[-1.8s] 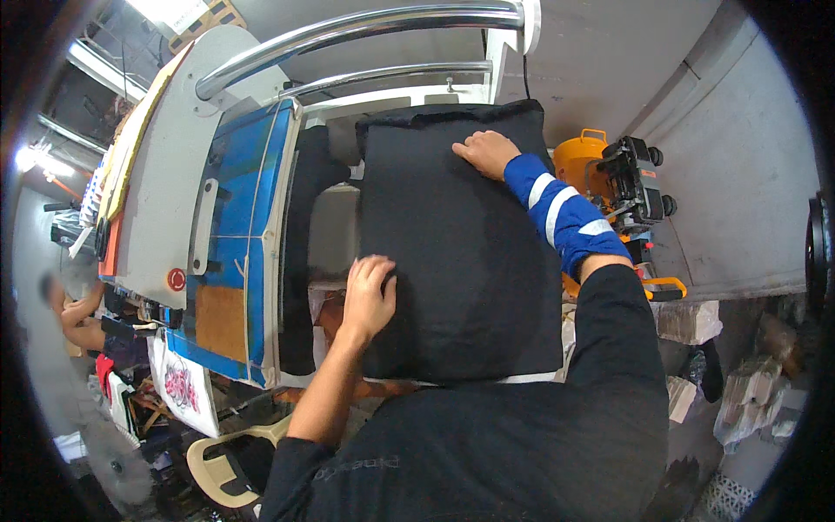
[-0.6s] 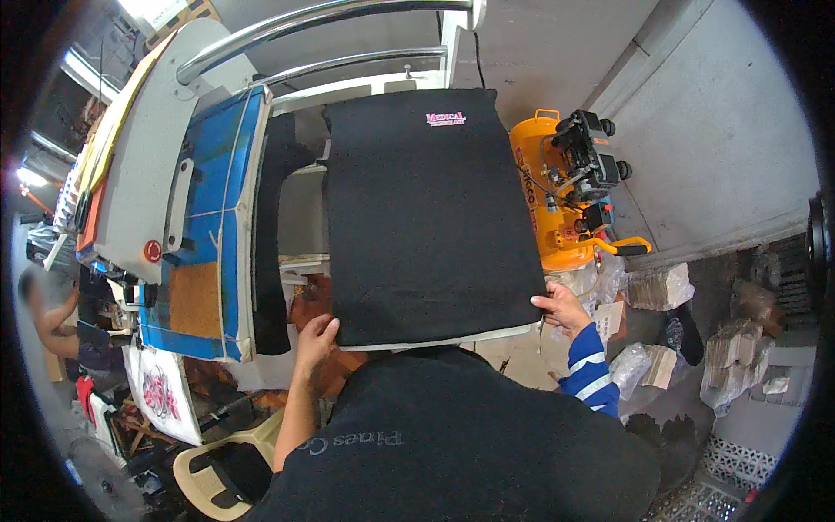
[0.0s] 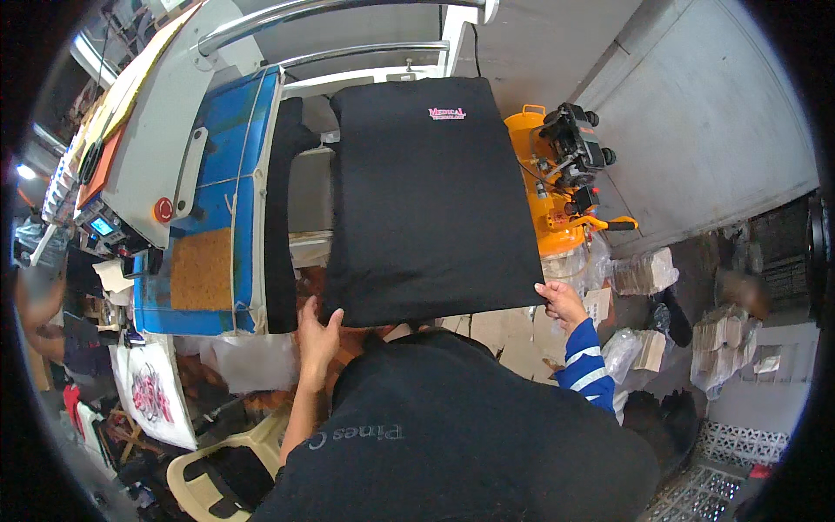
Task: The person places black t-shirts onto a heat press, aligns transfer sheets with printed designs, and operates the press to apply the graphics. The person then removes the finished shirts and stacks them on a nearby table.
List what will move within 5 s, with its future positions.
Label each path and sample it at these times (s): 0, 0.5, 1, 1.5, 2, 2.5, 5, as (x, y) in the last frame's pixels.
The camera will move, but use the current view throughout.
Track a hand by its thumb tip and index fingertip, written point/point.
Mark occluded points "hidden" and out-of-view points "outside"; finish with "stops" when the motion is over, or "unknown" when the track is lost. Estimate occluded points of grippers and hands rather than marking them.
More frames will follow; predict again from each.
black t-shirt with small pink logo: (431, 206) (332, 240) stops
blue and white heat press head: (185, 183) (191, 179) (231, 180) (362, 148) (458, 107) (463, 141) hidden
small clear backing film: hidden (546, 293) (478, 290) (203, 333) hidden hidden hidden
left hand: (331, 310)/(316, 300) (140, 239)/(123, 244) (235, 233)/(208, 230) (198, 346)/(204, 342) (227, 324)/(233, 322) (165, 313)/(179, 308) outside
right hand: (537, 286)/(541, 293) (550, 285)/(557, 290) (472, 257)/(476, 257) (369, 155)/(451, 114) (518, 116)/(565, 117) (537, 141)/(583, 133) (300, 334)/(305, 332)

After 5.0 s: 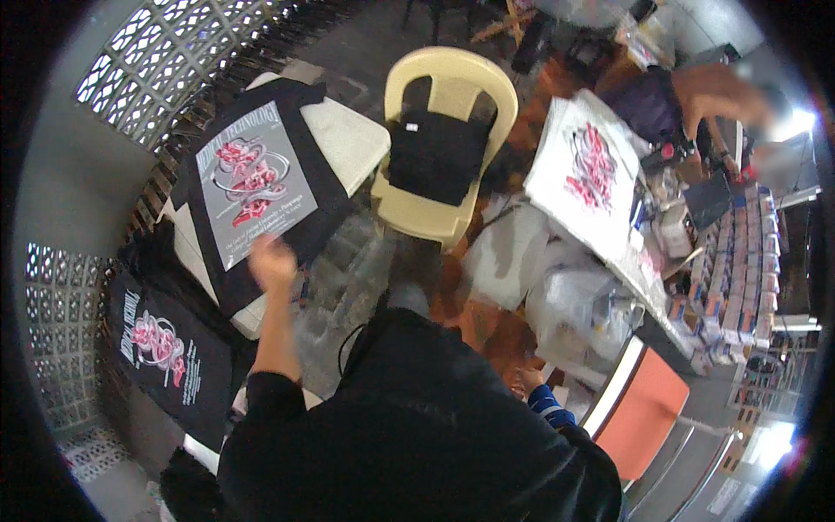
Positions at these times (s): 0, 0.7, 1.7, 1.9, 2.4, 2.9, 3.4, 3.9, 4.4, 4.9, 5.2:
plain black t-shirt: (437, 157) (448, 147) (517, 386) (498, 410) (456, 417) (394, 407) (439, 406) (526, 416) (583, 438) (564, 512) outside
left hand: (282, 246)/(278, 238) (424, 123)/(417, 126) (521, 377)/(524, 376) (503, 412)/(508, 413) (458, 425)/(464, 433) (428, 421)/(431, 428) (443, 425)/(449, 426) (601, 362)/(607, 375) (681, 351)/(687, 355) (698, 440)/(702, 446) (673, 516)/(684, 517)
right hand: (514, 373)/(511, 374) (468, 365)/(470, 367) (501, 406)/(512, 406) (499, 429)/(515, 428) (446, 444)/(460, 433) (341, 432)/(344, 432) (426, 406)/(447, 412) (487, 485)/(489, 496) outside outside outside

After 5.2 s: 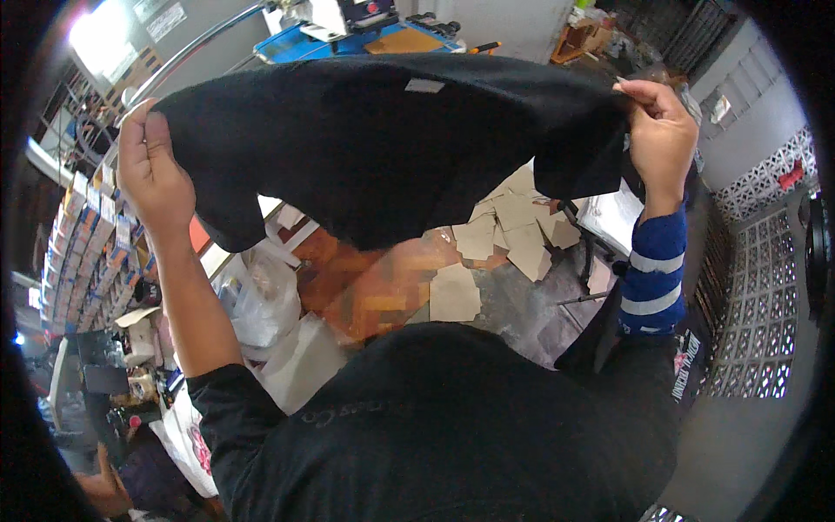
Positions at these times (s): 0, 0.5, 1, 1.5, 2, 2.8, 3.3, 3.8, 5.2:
plain black t-shirt: (391, 144) (461, 252) (446, 243) (438, 243) (448, 238) (455, 282) (316, 246) (236, 247) (229, 183)
left hand: (173, 116)/(160, 105) (356, 227)/(372, 213) (290, 194)/(282, 184) (314, 179)/(309, 167) (319, 163)/(319, 149) (362, 207)/(363, 205) (220, 284)/(215, 281) (173, 313)/(170, 312) (207, 148)/(200, 140)
right hand: (632, 100)/(621, 82) (578, 248)/(586, 245) (581, 258)/(580, 243) (583, 278)/(604, 278) (583, 276)/(589, 267) (569, 249)/(570, 244) (446, 168)/(441, 164) (352, 155)/(344, 149) (210, 146)/(210, 133)

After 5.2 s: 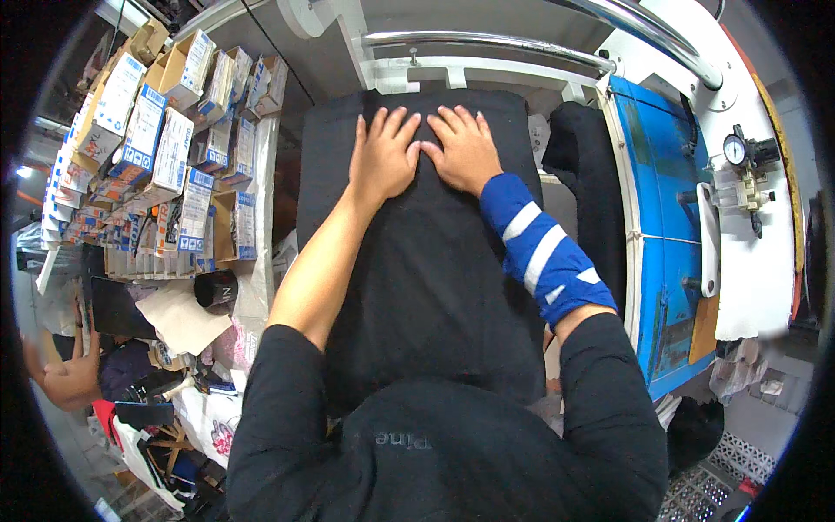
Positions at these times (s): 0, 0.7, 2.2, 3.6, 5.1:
plain black t-shirt: (424, 248) (426, 265) (432, 289) (425, 281) (432, 251)
left hand: (415, 142)/(408, 114) (343, 335)/(318, 301) (295, 341)/(300, 333) (296, 352)/(306, 352) (324, 375)/(327, 369)
right hand: (422, 146)/(433, 117) (541, 317)/(544, 295) (555, 328)/(547, 320) (560, 322)/(551, 323) (538, 366)/(533, 357)

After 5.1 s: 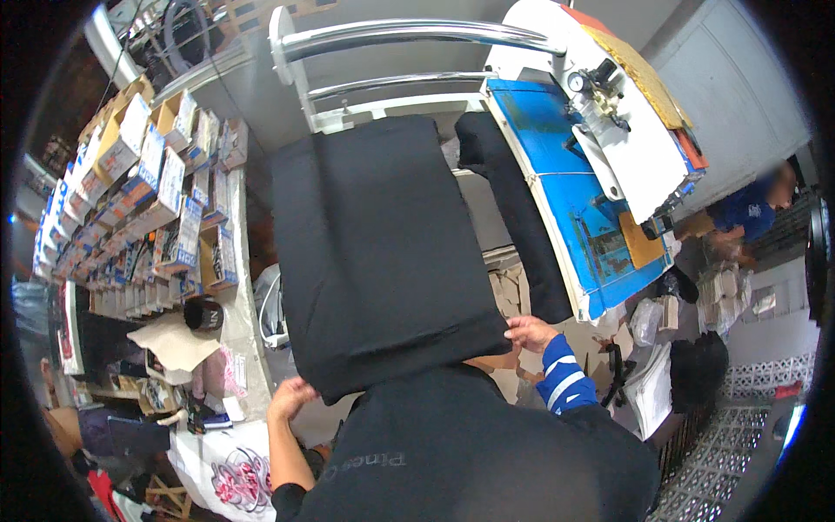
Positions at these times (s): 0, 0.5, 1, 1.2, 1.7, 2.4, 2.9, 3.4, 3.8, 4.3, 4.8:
small pink logo transfer sheet: hidden hidden hidden hidden hidden hidden hidden hidden hidden (237, 365) (307, 315)
left hand: (313, 389)/(315, 384) (297, 349)/(310, 350) (260, 233)/(271, 229) (261, 202)/(287, 203) (262, 180)/(256, 184) (341, 159)/(339, 149) (337, 222)/(312, 197) (289, 361)/(294, 355) (305, 355)/(312, 354) (249, 371)/(238, 373) (289, 328)/(290, 314)
right hand: (506, 334)/(500, 330) (500, 282)/(490, 289) (461, 169)/(461, 167) (436, 151)/(415, 166) (455, 140)/(457, 145) (359, 157)/(364, 144) (401, 202)/(411, 173) (509, 294)/(499, 294) (514, 289)/(505, 288) (513, 349)/(516, 351) (437, 342)/(440, 343)

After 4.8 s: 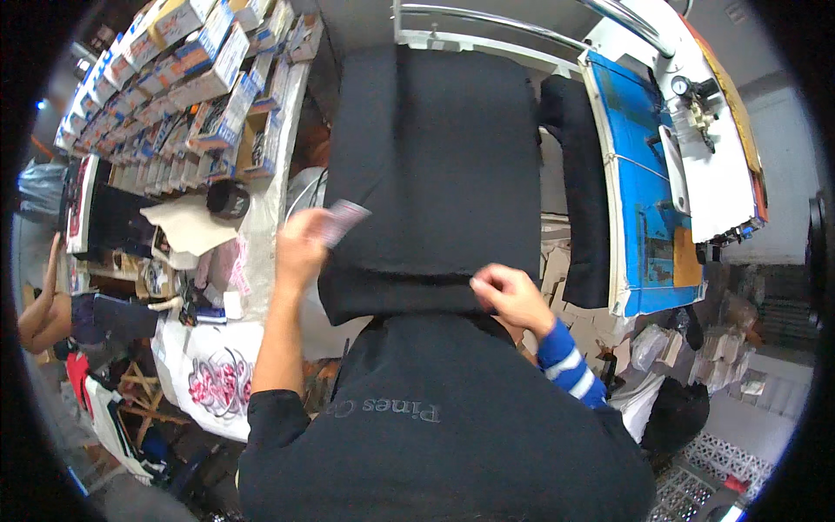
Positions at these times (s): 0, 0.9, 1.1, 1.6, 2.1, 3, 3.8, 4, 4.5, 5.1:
small pink logo transfer sheet: (342, 221) (473, 110) stops
left hand: (318, 231)/(324, 216) (437, 72)/(441, 68) (450, 91)/(456, 81) (466, 127)/(461, 103) (462, 125)/(460, 103) stops
right hand: (473, 286)/(473, 288) (490, 107)/(493, 109) (487, 103)/(488, 104) (482, 129)/(496, 110) unknown

